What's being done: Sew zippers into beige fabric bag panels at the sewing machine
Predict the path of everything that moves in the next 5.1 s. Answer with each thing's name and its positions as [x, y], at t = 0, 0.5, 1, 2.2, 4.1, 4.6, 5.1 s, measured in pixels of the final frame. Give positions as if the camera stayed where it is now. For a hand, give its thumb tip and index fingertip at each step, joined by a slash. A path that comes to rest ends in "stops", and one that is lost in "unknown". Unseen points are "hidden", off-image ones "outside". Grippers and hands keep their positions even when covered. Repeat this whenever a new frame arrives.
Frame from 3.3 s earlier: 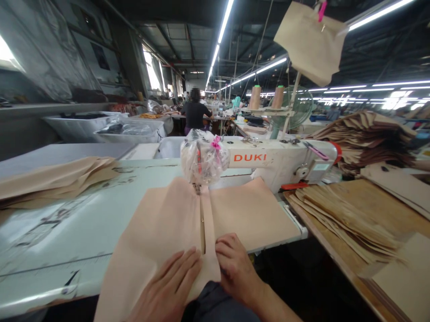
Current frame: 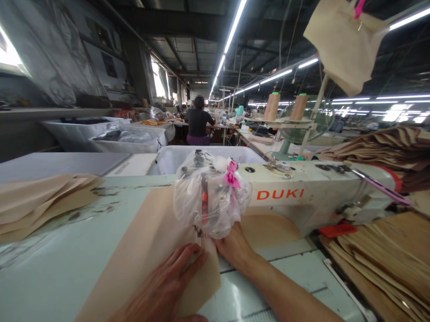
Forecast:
beige fabric bag panel with zipper: [191, 238] [187, 232] [185, 231] [236, 245] [236, 265] [242, 269] [242, 281]
left hand: outside/[205, 256] [205, 296]/[209, 249] [208, 288]/[209, 242] [198, 279]/[203, 244] [217, 280]/[214, 241] [217, 299]/[218, 252] [193, 289]/[211, 272]
right hand: [211, 229]/[204, 219] [209, 233]/[203, 220] [211, 230]/[205, 211] [220, 231]/[220, 232] [392, 128]/[391, 144] unknown

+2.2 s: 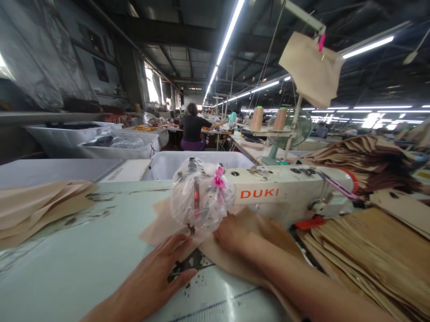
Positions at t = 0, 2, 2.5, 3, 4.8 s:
beige fabric bag panel with zipper: [225, 240] [226, 257] [231, 260] [230, 269] [230, 230]
left hand: [192, 268]/[196, 239] [209, 270]/[206, 238] [209, 286]/[209, 246] [188, 278]/[204, 264] [187, 242]/[190, 252]
right hand: [212, 228]/[212, 229] [346, 139]/[348, 151] unknown

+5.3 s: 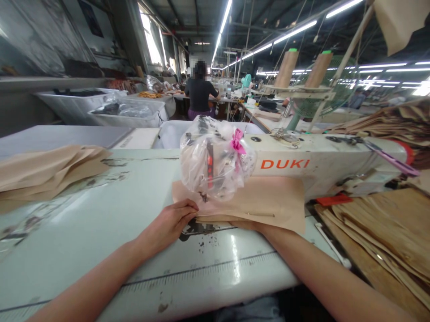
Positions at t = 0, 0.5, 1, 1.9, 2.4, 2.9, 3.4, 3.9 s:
beige fabric bag panel with zipper: [243, 202] [245, 209] [232, 196] [237, 198] [237, 199] [237, 198] [243, 195] [244, 195]
left hand: [196, 211]/[200, 220] [194, 238]/[205, 221] [201, 239]/[205, 209] [203, 237]/[207, 205] [203, 236]/[207, 205] [202, 236]/[207, 206] [200, 238]/[205, 205] [193, 211]/[206, 202]

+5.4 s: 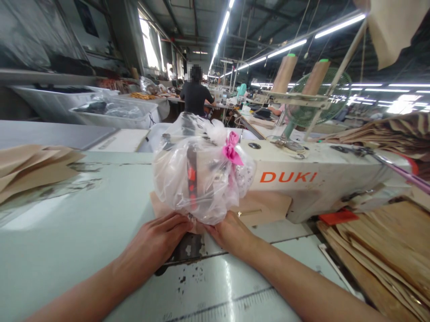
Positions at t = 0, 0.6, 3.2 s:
beige fabric bag panel with zipper: [242, 209] [240, 210] outside
left hand: [188, 233]/[196, 228] [185, 235]/[194, 228] outside
right hand: [205, 225]/[198, 217] [203, 222]/[196, 218] outside

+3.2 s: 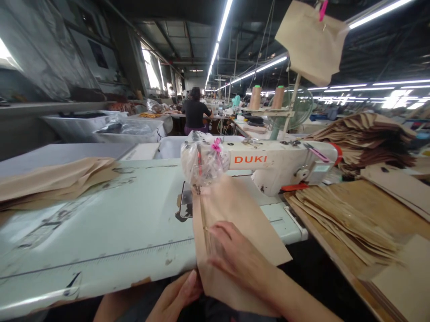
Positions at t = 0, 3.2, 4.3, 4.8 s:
beige fabric bag panel with zipper: [235, 233] [221, 201] [226, 212] [225, 202]
left hand: [199, 268]/[211, 273] [195, 220]/[203, 206] [197, 226]/[207, 213] [197, 230]/[205, 213]

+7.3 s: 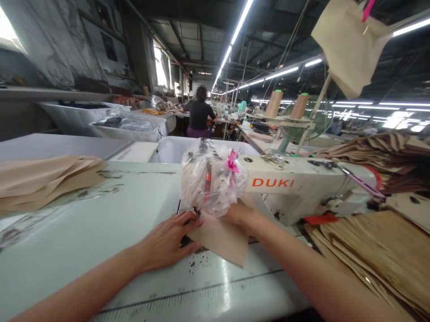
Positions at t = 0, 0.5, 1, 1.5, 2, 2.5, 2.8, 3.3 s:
beige fabric bag panel with zipper: [227, 231] [247, 256] [251, 237] [247, 238] [250, 240] [238, 255] [241, 288] [245, 290]
pink thread snips: [363, 183] [363, 183] [363, 183] [363, 183] [363, 183] [363, 183] [305, 213] [213, 261]
left hand: [199, 244]/[208, 222] [192, 245]/[198, 225] [191, 254]/[199, 221] [193, 252]/[199, 219] [192, 252]/[199, 220] [189, 265]/[197, 228] [176, 275]/[183, 257] [181, 253]/[187, 258]

